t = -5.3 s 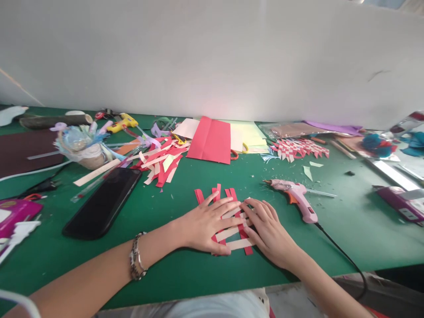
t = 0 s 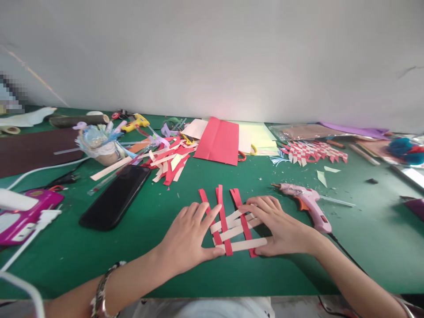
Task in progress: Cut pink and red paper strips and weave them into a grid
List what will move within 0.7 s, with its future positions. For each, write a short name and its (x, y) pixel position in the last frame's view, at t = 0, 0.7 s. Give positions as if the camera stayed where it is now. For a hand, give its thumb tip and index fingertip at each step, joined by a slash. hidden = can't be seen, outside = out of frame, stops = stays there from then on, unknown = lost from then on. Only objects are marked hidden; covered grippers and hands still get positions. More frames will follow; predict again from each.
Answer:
left hand: (225, 250)/(220, 207) (222, 250)/(224, 225)

